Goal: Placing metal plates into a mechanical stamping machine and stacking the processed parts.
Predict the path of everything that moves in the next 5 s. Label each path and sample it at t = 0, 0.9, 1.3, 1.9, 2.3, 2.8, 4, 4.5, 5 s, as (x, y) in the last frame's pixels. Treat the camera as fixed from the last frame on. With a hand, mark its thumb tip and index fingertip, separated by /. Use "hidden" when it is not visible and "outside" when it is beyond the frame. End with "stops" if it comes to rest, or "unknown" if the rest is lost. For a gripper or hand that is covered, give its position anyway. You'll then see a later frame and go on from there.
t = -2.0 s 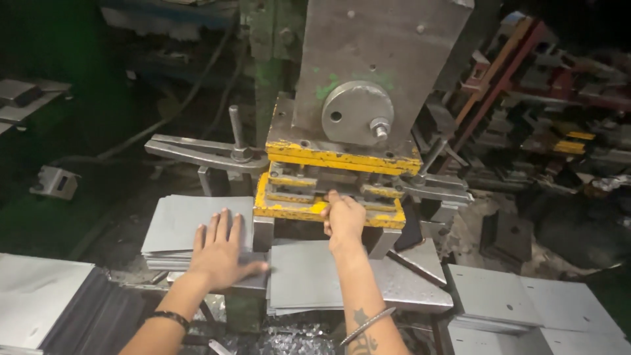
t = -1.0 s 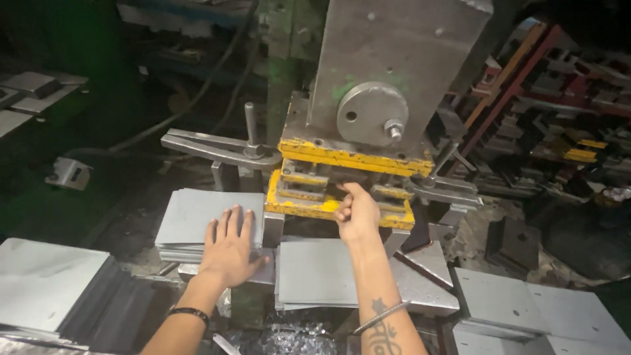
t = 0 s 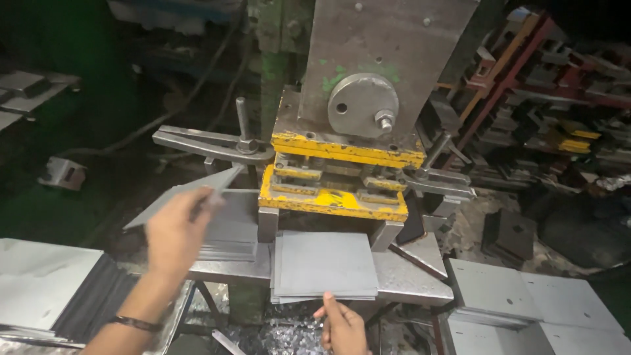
grey metal plate: (182, 195) (303, 258) (337, 210) (336, 185) (336, 185) (337, 184) (304, 263) stops
grey metal plate: (229, 219) (229, 219) (229, 219) (229, 219) (229, 219) (229, 219) (172, 203) (340, 248) (326, 193)
left hand: (221, 217)/(216, 195) (246, 200)/(259, 205) (287, 216)/(297, 212) (234, 209)/(240, 204) (251, 236)/(227, 207) (254, 256)/(227, 206) (220, 228)/(221, 217) (283, 217)/(289, 220) (262, 205)/(267, 200)
right hand: (329, 296)/(321, 319) (288, 315)/(286, 298) (332, 231)/(325, 238) (325, 187)/(322, 192) (334, 186)/(326, 194) (333, 185)/(326, 192) (330, 295)/(323, 313) (300, 290)/(303, 271) (315, 198)/(314, 200)

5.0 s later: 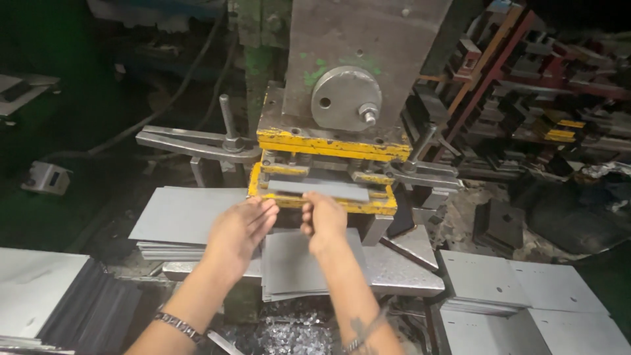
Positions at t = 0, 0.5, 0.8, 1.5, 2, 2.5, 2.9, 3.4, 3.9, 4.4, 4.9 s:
grey metal plate: (318, 190) (323, 180) (326, 178) (325, 177) (320, 242) (296, 267) stops
grey metal plate: (185, 214) (185, 214) (185, 214) (185, 214) (185, 214) (190, 234) (342, 223) (321, 207) (322, 232) (324, 207) (327, 183)
left hand: (255, 204)/(260, 199) (226, 209)/(213, 198) (252, 252)/(226, 207) (248, 250)/(227, 208) (247, 250)/(230, 212) (227, 185)/(213, 186) (281, 216)/(286, 218) (269, 221)/(273, 219) (266, 235)/(277, 218) (290, 218)/(296, 227) (240, 208)/(251, 213)
right hand: (309, 195)/(307, 198) (318, 183)/(316, 190) (320, 181)/(318, 191) (326, 174)/(328, 175) (324, 278)/(323, 288) (306, 293)/(301, 312) (309, 266)/(310, 247) (326, 237)/(316, 237) (353, 256)/(328, 262) (332, 241)/(320, 236) (318, 183)/(313, 187)

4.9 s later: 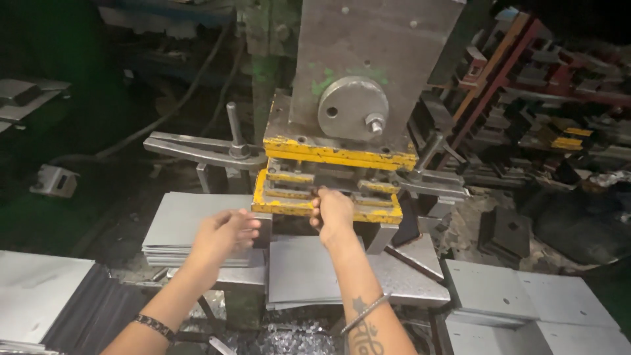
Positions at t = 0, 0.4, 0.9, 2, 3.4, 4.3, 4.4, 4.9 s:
grey metal plate: (330, 187) (329, 186) (333, 184) (334, 185) (296, 268) stops
grey metal plate: (189, 218) (189, 218) (189, 218) (189, 218) (176, 208) (312, 248) (333, 228) (324, 188)
left hand: (244, 211)/(254, 216) (254, 243)/(232, 210) (256, 260)/(235, 210) (255, 262)/(235, 210) (215, 227)/(222, 204) (248, 214)/(242, 213) (227, 215)/(219, 208) (240, 240)/(216, 213)
right hand: (321, 187)/(317, 191) (330, 187)/(324, 194) (332, 187)/(323, 193) (332, 189)/(325, 191) (323, 304)/(316, 325) (326, 262)/(326, 252) (345, 244)/(347, 234) (328, 194)/(323, 196)

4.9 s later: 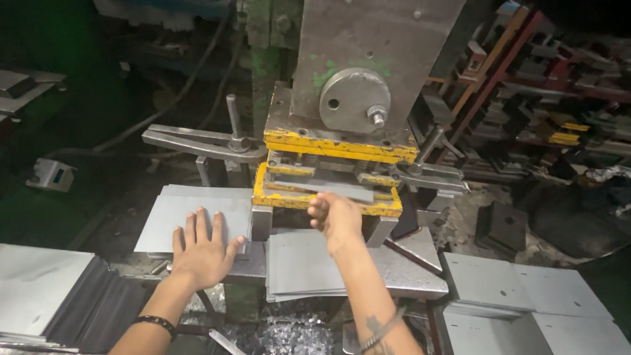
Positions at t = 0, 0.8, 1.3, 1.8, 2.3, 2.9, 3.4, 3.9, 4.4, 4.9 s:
grey metal plate: (323, 187) (330, 182) (331, 182) (331, 181) (317, 257) (311, 262) (304, 267) stops
grey metal plate: (187, 219) (187, 219) (187, 219) (187, 219) (177, 219) (307, 240) (324, 191) (331, 182) stops
left hand: (239, 239)/(214, 212) (239, 239)/(214, 212) (239, 240)/(214, 214) (239, 240)/(215, 214) (155, 228)/(128, 244) (249, 218)/(258, 224) (248, 201)/(255, 198) (252, 226)/(235, 206) (260, 267)/(238, 213) (259, 265)/(237, 211)
right hand: (328, 194)/(322, 195) (333, 184)/(325, 189) (332, 184)/(324, 190) (333, 183)/(333, 188) (332, 285)/(326, 301) (295, 287)/(289, 287) (319, 193)/(309, 197) (328, 187)/(323, 192) stops

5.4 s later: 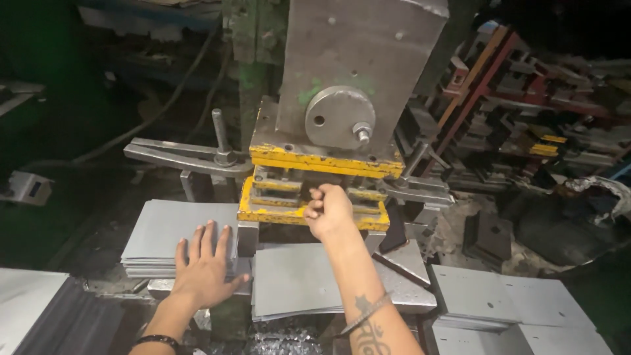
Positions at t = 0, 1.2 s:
grey metal plate: (320, 187) (307, 272)
grey metal plate: (175, 228) (167, 243)
left hand: (246, 278)/(224, 225) (135, 253)/(112, 275)
right hand: (321, 189)/(321, 191) (312, 317)/(305, 339)

